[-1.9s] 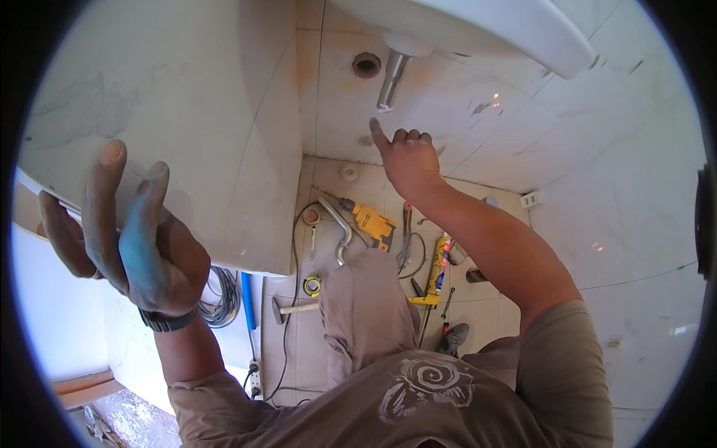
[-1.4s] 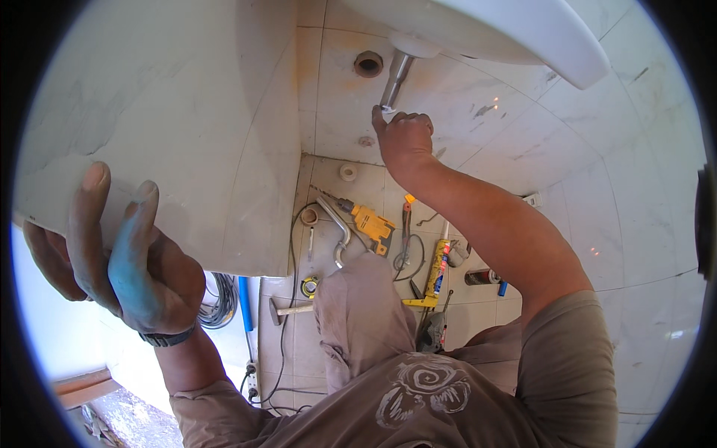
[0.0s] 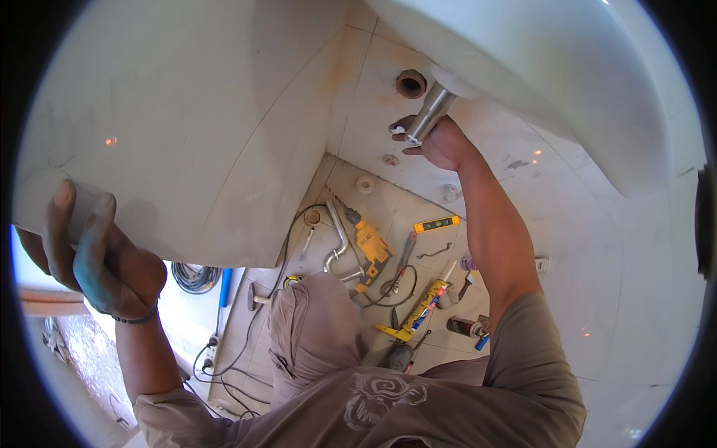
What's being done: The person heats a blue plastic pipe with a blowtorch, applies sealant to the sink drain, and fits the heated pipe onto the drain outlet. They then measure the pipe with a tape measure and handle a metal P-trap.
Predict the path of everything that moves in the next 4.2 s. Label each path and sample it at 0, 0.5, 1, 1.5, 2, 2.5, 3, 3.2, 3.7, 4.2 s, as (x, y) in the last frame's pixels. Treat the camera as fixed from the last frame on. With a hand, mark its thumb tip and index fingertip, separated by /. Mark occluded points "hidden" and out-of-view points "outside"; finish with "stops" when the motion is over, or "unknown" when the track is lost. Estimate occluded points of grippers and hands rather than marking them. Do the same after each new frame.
left hand: (110, 201)/(106, 195) (113, 206)/(99, 197) (130, 205)/(101, 192) (152, 187)/(107, 196) (151, 183)/(107, 193) (148, 183)/(109, 192) (149, 188)/(108, 194) (150, 187)/(111, 193) (118, 192)/(138, 174) (141, 190)/(157, 172)
right hand: (418, 109)/(397, 120) (427, 109)/(401, 113) (446, 115)/(416, 117) (442, 143)/(416, 134) (361, 161)/(409, 141) (398, 160)/(420, 135) (380, 165)/(412, 137) (352, 175)/(386, 143) (366, 121)/(394, 109) (385, 122)/(416, 111)

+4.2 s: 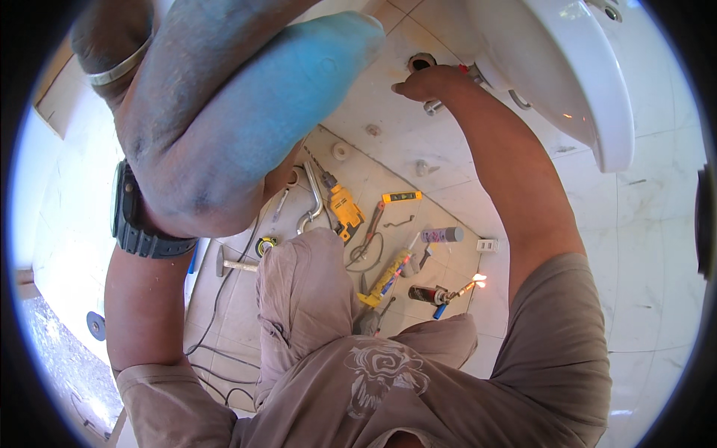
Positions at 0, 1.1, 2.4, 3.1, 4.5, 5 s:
left hand: (254, 46)/(288, 36) (208, 24)/(242, 4) (240, 54)/(230, 22) (247, 61)/(242, 27) (227, 53)/(216, 11) (232, 56)/(207, 12)
right hand: (397, 88)/(420, 86) (461, 145)/(446, 118) (409, 135)/(418, 113) (380, 118)/(418, 111) (398, 119)/(429, 105) (377, 123)/(418, 110)

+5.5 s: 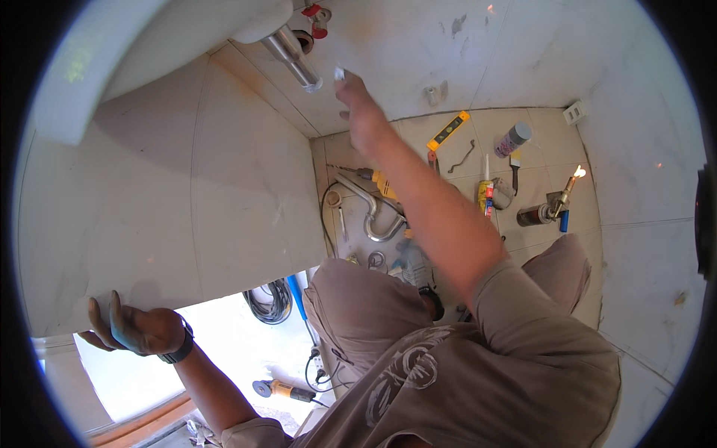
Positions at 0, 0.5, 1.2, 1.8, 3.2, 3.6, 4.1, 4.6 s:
left hand: (146, 277)/(120, 296) (133, 278)/(120, 302) (133, 279)/(116, 303) (135, 280)/(117, 302) (146, 284)/(119, 299) (138, 286)/(116, 305) stops
right hand: (332, 88)/(338, 75) (342, 53)/(301, 78) (348, 71)/(319, 89) (313, 100)/(321, 75) (344, 56)/(314, 43) (340, 67)/(309, 52) (329, 88)/(309, 60) (280, 91)/(296, 56)

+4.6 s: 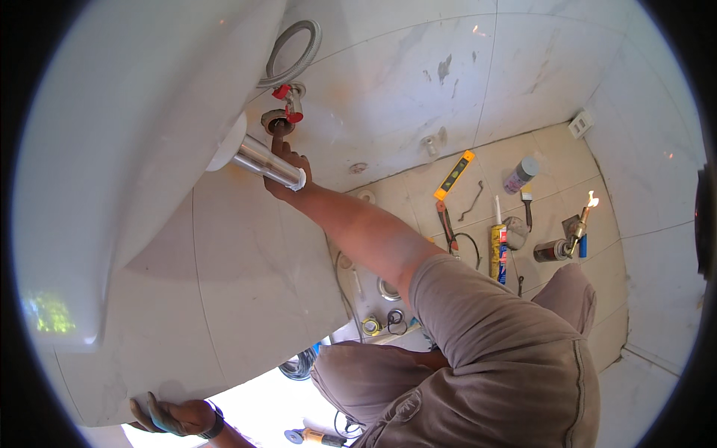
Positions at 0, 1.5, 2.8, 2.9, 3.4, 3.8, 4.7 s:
short blue plastic pipe: (583, 246) (583, 246) (581, 242) (590, 241) (622, 198) (615, 211) (623, 231)
gas canister blowtorch: (559, 249) (559, 249) (559, 249) (559, 249) (559, 249) (562, 248) (545, 278)
left hand: (169, 379)/(154, 397) (170, 382)/(155, 400) (472, 299)/(473, 279) (506, 292)/(509, 260) (540, 271)/(535, 236) (556, 267)/(554, 237) (526, 292)/(534, 252)
right hand: (274, 169)/(283, 130) (243, 172)/(256, 140) (575, 252)/(587, 249) (583, 249)/(594, 247) (622, 214)/(627, 210) (614, 224)/(621, 218) (616, 229)/(620, 211)

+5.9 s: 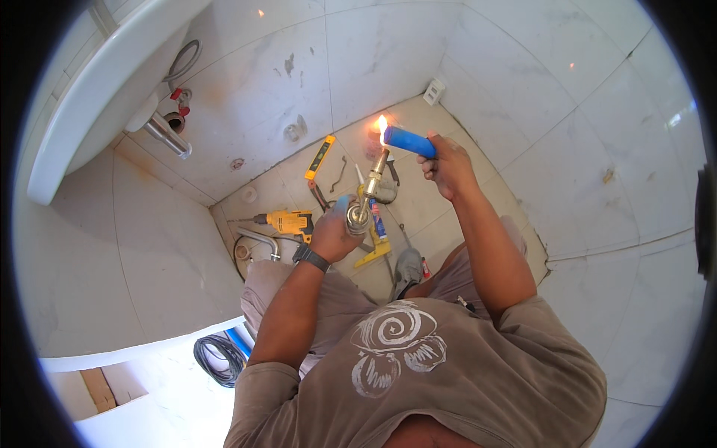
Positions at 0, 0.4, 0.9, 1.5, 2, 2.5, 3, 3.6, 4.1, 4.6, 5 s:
short blue plastic pipe: (410, 142) (401, 137) (407, 137) (407, 147) (407, 142) (404, 144) (406, 150) (420, 136) (423, 142) (426, 153) (425, 154)
right hand: (430, 132)/(426, 143) (420, 137)/(422, 130) (420, 145)/(433, 123) (428, 138)/(424, 149) (420, 144)/(427, 131) (425, 147)/(428, 139) (425, 147)/(416, 158) (441, 138)/(445, 123) (443, 139)/(443, 116) (437, 132)/(436, 131) (432, 130)/(433, 132)

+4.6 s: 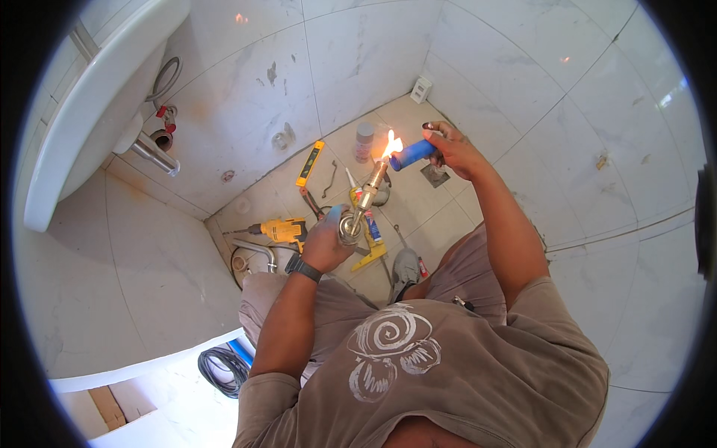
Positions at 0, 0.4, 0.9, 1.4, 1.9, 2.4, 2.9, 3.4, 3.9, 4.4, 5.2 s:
short blue plastic pipe: (413, 153) (413, 154) (410, 150) (412, 155) (412, 145) (398, 150) (394, 154) (396, 149) (397, 157) (387, 182) (369, 211)
gas canister blowtorch: (350, 227) (353, 229) (352, 227) (352, 228) (351, 228) (348, 224) (348, 223) (348, 223) (348, 226) (336, 214) (337, 216)
left hand: (356, 240)/(347, 210) (357, 245)/(351, 212) (356, 244)/(350, 210) (356, 246)/(351, 211) (357, 246)/(349, 211) (358, 242)/(346, 210) (356, 242)/(345, 206) (356, 242)/(345, 206) (356, 243)/(346, 209) (352, 228)/(335, 200) (355, 234)/(332, 200)
right hand: (423, 132)/(423, 130) (419, 130)/(420, 131) (426, 139)/(424, 126) (430, 145)/(424, 127) (428, 140)/(424, 141) (412, 165)/(423, 132) (417, 152)/(412, 155) (409, 159)/(414, 145) (413, 154)/(410, 155) (408, 192)/(401, 174) (391, 211)/(383, 192)

